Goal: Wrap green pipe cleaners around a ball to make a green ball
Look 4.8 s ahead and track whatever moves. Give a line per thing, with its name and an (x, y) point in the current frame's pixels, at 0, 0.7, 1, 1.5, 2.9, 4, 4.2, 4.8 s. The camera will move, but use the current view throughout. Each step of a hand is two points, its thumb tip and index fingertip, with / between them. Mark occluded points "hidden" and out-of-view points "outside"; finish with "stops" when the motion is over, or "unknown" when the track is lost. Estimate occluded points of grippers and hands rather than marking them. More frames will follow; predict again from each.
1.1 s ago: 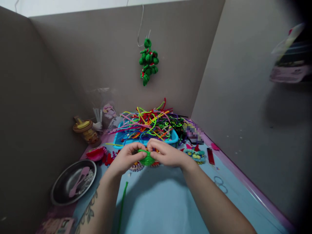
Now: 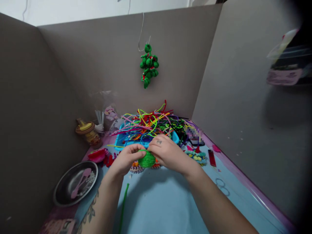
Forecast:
green pipe cleaner ball: (147, 159) (146, 158) (145, 157) (144, 147) (143, 152) (151, 150) (150, 151) (149, 153)
left hand: (147, 153)/(145, 153) (147, 153)/(145, 154) (145, 153)/(143, 154) (147, 157)/(150, 159) (146, 153)/(146, 155) (142, 145)/(140, 150) (141, 145)/(141, 148) (147, 147)/(143, 152)
right hand: (152, 153)/(149, 155) (151, 151)/(149, 155) (149, 150)/(148, 155) (149, 153)/(153, 155) (149, 151)/(148, 153) (155, 137)/(155, 142) (154, 142)/(152, 139) (149, 149)/(148, 145)

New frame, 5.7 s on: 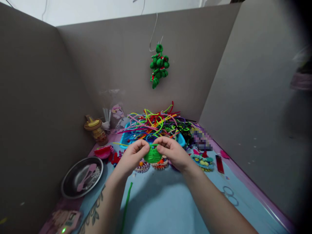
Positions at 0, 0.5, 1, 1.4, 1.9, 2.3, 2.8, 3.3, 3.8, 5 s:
green pipe cleaner ball: (153, 155) (152, 157) (150, 158) (152, 157) (152, 144) (152, 145) (152, 152) (151, 151) (152, 153) (151, 154)
left hand: (150, 145)/(148, 151) (152, 148)/(151, 155) (151, 149)/(147, 157) (151, 148)/(151, 156) (154, 155)/(155, 156) (155, 158)/(157, 159) (151, 149)/(152, 154) (149, 149)/(151, 153) (149, 149)/(151, 153) (154, 152)/(152, 147)
right hand: (155, 147)/(154, 145) (155, 149)/(152, 152) (154, 151)/(152, 153) (156, 147)/(153, 150) (158, 155)/(158, 157) (158, 159)/(159, 159) (156, 151)/(157, 151) (155, 148)/(153, 151) (156, 148)/(153, 150) (157, 148)/(156, 152)

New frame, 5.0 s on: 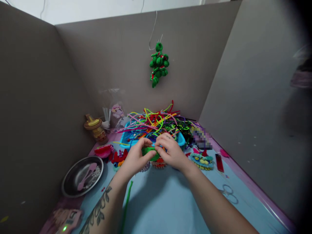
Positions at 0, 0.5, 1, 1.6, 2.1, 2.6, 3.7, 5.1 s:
left hand: (153, 151)/(152, 146) (151, 151)/(147, 147) (149, 153)/(148, 148) (148, 153)/(145, 149) (148, 153)/(144, 148) (147, 153)/(148, 150) (145, 153)/(146, 150) (152, 152)/(149, 149)
right hand: (157, 147)/(156, 151) (155, 148)/(152, 148) (153, 149)/(151, 149) (152, 151)/(151, 152) (152, 150)/(149, 149) (156, 149)/(153, 153) (152, 150)/(151, 152) (157, 147)/(158, 153)

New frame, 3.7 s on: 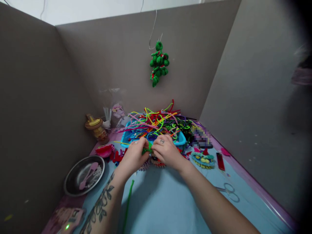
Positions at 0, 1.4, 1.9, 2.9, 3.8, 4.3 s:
green pipe cleaner ball: (148, 149) (152, 152) (152, 148) (154, 148) (155, 150) (153, 145)
left hand: (146, 152)/(147, 149) (153, 151)/(150, 147) (154, 150)/(149, 145) (150, 144)/(147, 141) (154, 149)/(151, 145) (155, 151)/(155, 152)
right hand: (153, 149)/(152, 151) (158, 146)/(159, 152) (158, 148)/(159, 153) (155, 153)/(154, 140) (156, 149)/(158, 146) (159, 144)/(158, 147)

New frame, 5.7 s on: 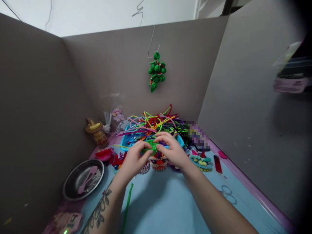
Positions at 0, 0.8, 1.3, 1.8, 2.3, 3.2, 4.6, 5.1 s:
green pipe cleaner ball: (150, 148) (150, 147) (149, 154) (149, 155) (148, 154) (146, 152) (146, 163) (148, 155)
left hand: (151, 151)/(151, 152) (152, 153)/(154, 154) (152, 152)/(153, 154) (152, 156)/(154, 159) (150, 152)/(151, 156) (148, 156)/(148, 158) (151, 167)/(149, 166) (150, 154)/(150, 156)
right hand: (157, 146)/(154, 145) (158, 145)/(157, 150) (155, 148)/(152, 149) (156, 149)/(154, 152) (154, 148)/(153, 149) (153, 152)/(151, 153) (149, 162)/(154, 163) (154, 151)/(154, 153)

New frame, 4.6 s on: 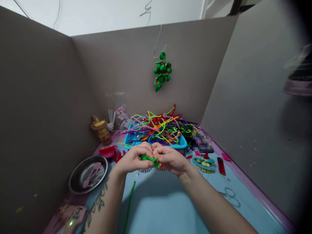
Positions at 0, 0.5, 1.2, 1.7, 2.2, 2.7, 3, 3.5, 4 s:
green pipe cleaner ball: (150, 161) (152, 153) (157, 145) (157, 143) (150, 148) (148, 149) (148, 150) (147, 150) (145, 154)
left hand: (155, 165)/(153, 164) (154, 152)/(153, 154) (153, 148)/(155, 152) (153, 146)/(155, 148) (158, 153)/(153, 138) (154, 155)/(151, 143) (153, 155)/(151, 146) (152, 155)/(149, 145) (149, 159)/(147, 147)
right hand: (153, 160)/(158, 161) (157, 150)/(157, 151) (159, 150)/(158, 152) (159, 148)/(158, 149) (159, 146)/(161, 148) (158, 147)/(159, 151) (159, 149)/(157, 153) (159, 148)/(156, 152) (157, 155)/(158, 158)

